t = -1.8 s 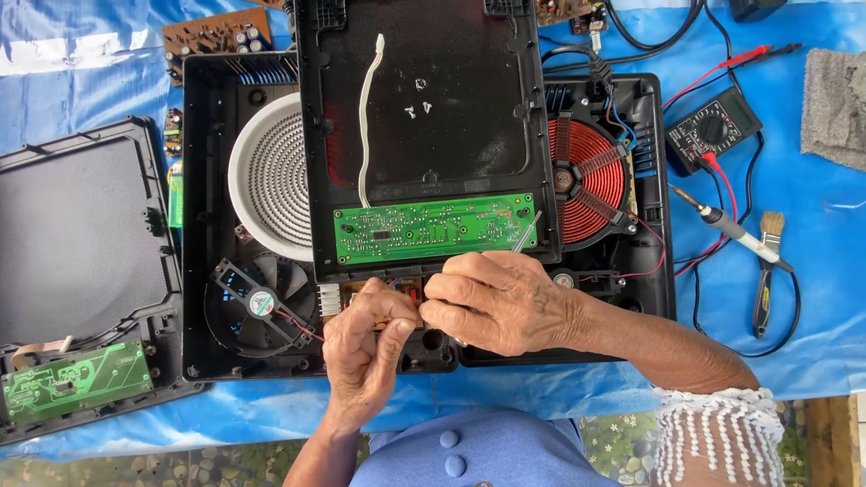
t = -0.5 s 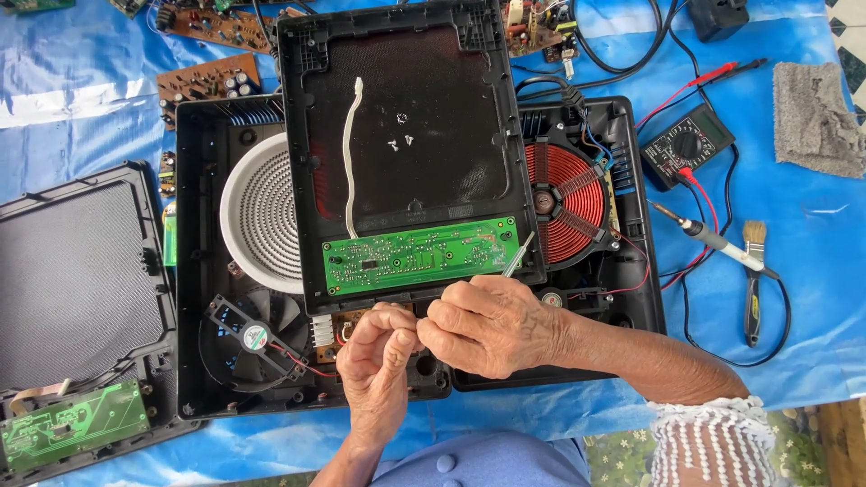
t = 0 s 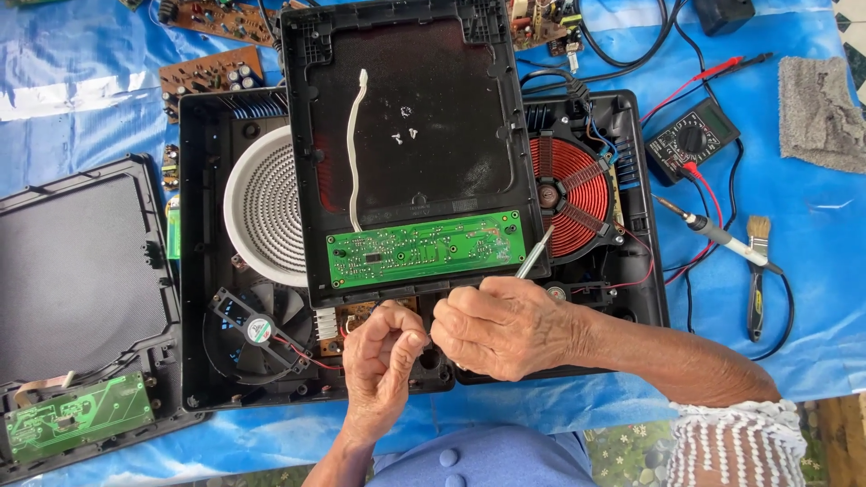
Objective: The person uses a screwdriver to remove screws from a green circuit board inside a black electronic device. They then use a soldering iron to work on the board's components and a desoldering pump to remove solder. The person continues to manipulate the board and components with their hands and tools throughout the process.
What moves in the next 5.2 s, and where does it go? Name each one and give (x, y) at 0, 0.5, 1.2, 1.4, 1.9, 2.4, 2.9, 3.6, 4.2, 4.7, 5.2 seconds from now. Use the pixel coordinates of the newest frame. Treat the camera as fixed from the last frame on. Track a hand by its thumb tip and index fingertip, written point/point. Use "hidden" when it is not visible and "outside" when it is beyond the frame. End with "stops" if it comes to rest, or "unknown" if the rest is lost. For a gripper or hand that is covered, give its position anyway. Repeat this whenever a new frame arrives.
clear tester screwdriver with gold cap: (511, 289) (535, 273) (477, 243) (468, 248) (457, 259) (546, 213) (570, 223) (536, 241) (528, 239) (555, 236) (537, 241)
short thin silver wire: hidden (415, 320) (378, 301) hidden hidden hidden hidden hidden hidden hidden hidden
left hand: (415, 331)/(421, 343) (390, 330)/(398, 339) (357, 266)/(364, 278) (378, 255)/(378, 264) (384, 256)/(383, 261) (439, 217)/(436, 230) (466, 216)/(456, 227) (459, 222)/(449, 234) stops
right hand: (444, 333)/(440, 328) (479, 292)/(462, 291) (471, 280)/(465, 253) (463, 267)/(457, 252) (448, 287)/(444, 266) (543, 226)/(545, 219) (568, 212)/(568, 218) (521, 241)/(520, 234) (514, 239)/(514, 232) (550, 240)/(549, 230) (531, 241)/(532, 233)

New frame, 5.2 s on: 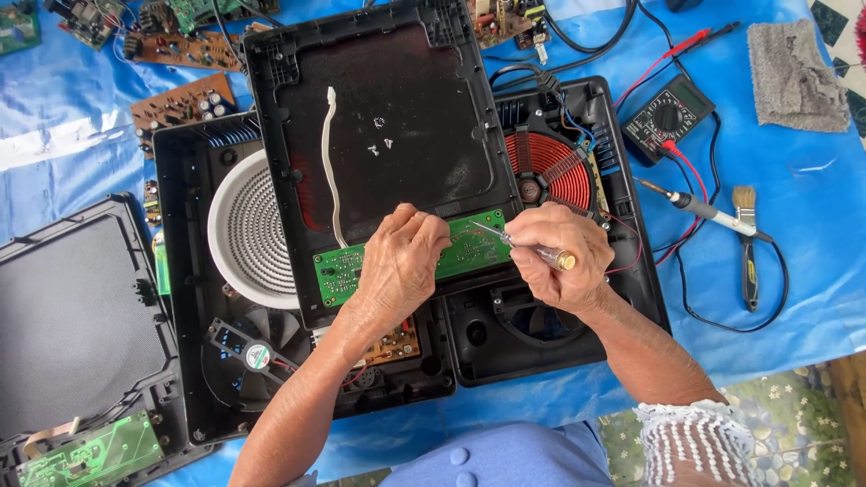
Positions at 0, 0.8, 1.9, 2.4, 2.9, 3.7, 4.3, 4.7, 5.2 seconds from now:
clear tester screwdriver with gold cap: (522, 243) (523, 240) (510, 256) (499, 258) (493, 257) (480, 266) (478, 265) (489, 260) (489, 254)
left hand: (448, 234)/(438, 244) (448, 237)/(439, 246) (443, 241)/(430, 255) (436, 229)/(433, 235) (416, 240)/(410, 243) (414, 240)/(407, 245) (420, 230)/(419, 238) (417, 240)/(415, 247) (414, 248)/(411, 257)
right hand: (516, 245)/(517, 236) (508, 239)/(508, 231) (502, 257)/(499, 251) (483, 255)/(483, 253) (484, 265)/(485, 257) (469, 278)/(467, 266) (462, 276)/(466, 265) (475, 270)/(475, 257) (476, 265)/(480, 253)

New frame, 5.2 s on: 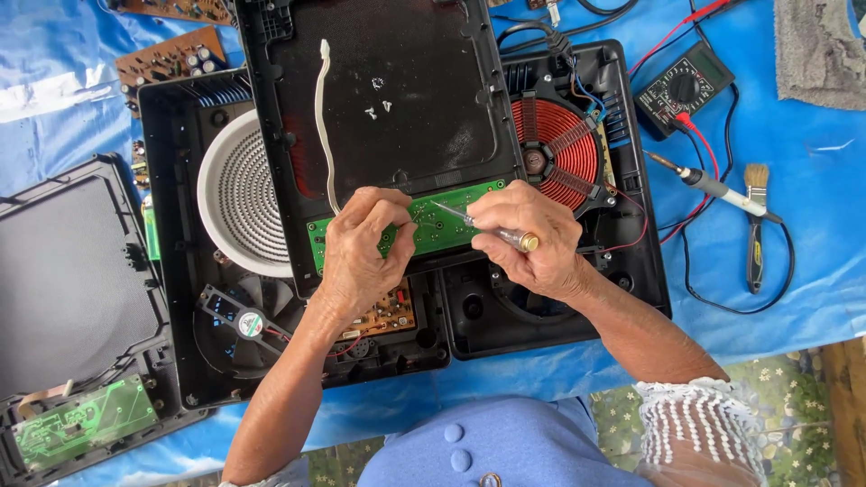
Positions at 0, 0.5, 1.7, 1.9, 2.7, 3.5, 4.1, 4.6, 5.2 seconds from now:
clear tester screwdriver with gold cap: (486, 225) (478, 228) (470, 237) (471, 239) (514, 227) (486, 242) (477, 261) (465, 267) (473, 272)
left hand: (408, 218)/(405, 228) (406, 221)/(404, 231) (407, 224)/(400, 235) (406, 224)/(400, 235) (405, 225)/(402, 236) (411, 228)/(405, 237) (400, 254)/(393, 262) (390, 257)/(385, 266) (374, 272)/(366, 281)
right hand: (472, 236)/(477, 224) (465, 240)/(468, 226) (458, 249)/(458, 235) (458, 252)/(460, 238) (506, 233)/(503, 225) (472, 255)/(473, 239) (467, 277)/(465, 259) (454, 283)/(452, 266) (464, 287)/(460, 271)

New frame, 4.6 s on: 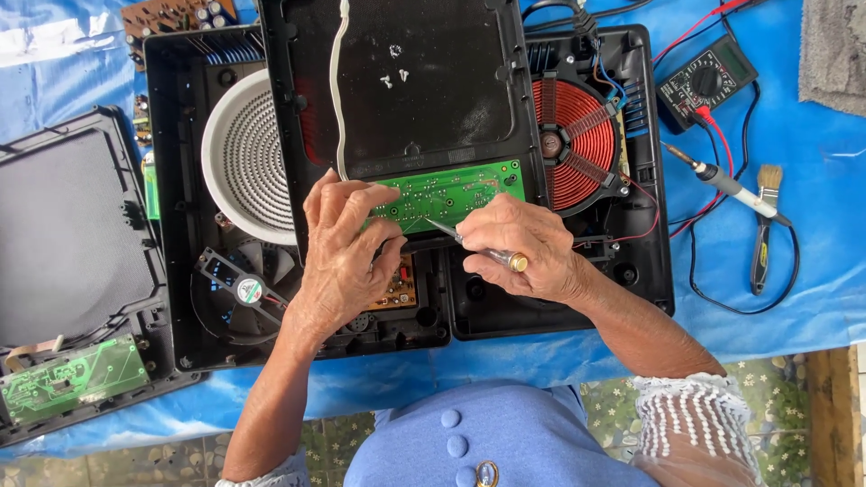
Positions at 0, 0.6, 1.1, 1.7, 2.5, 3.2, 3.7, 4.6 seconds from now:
clear tester screwdriver with gold cap: (476, 243) (486, 249) (483, 235) (458, 248) (450, 248) (446, 251) (439, 250) (426, 252)
short thin silver wire: hidden (389, 233) (387, 232) (396, 233) (394, 231) (385, 231) (377, 232) (363, 233)
left hand: (399, 231)/(393, 239) (381, 244)/(373, 253) (379, 242)/(375, 249) (391, 243)/(384, 251) (386, 236)/(380, 247) (376, 237)/(370, 249) (369, 239)/(366, 250) (353, 243)/(351, 255)
right hand: (465, 259)/(464, 242) (477, 262)/(473, 247) (474, 257)/(478, 237) (446, 269)/(449, 249) (442, 269)/(442, 250) (438, 271)/(438, 253) (435, 271)/(433, 253) (429, 276)/(422, 257)

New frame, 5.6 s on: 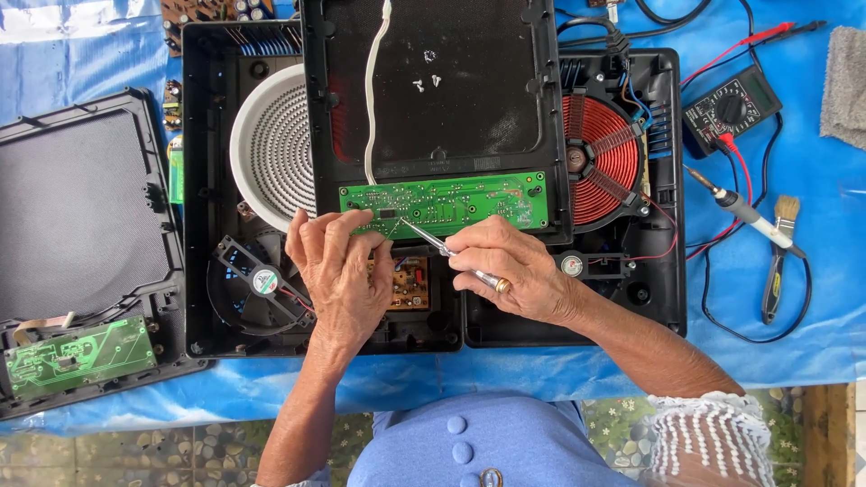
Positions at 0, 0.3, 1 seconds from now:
clear tester screwdriver with gold cap: (455, 254) (502, 239) (529, 240)
short thin silver wire: (392, 231) (403, 233) (421, 234)
left hand: (382, 235)/(380, 246) (392, 239)/(389, 249) (411, 238)/(406, 250)
right hand: (454, 277)/(449, 258) (493, 261)/(492, 236) (516, 259)/(522, 237)

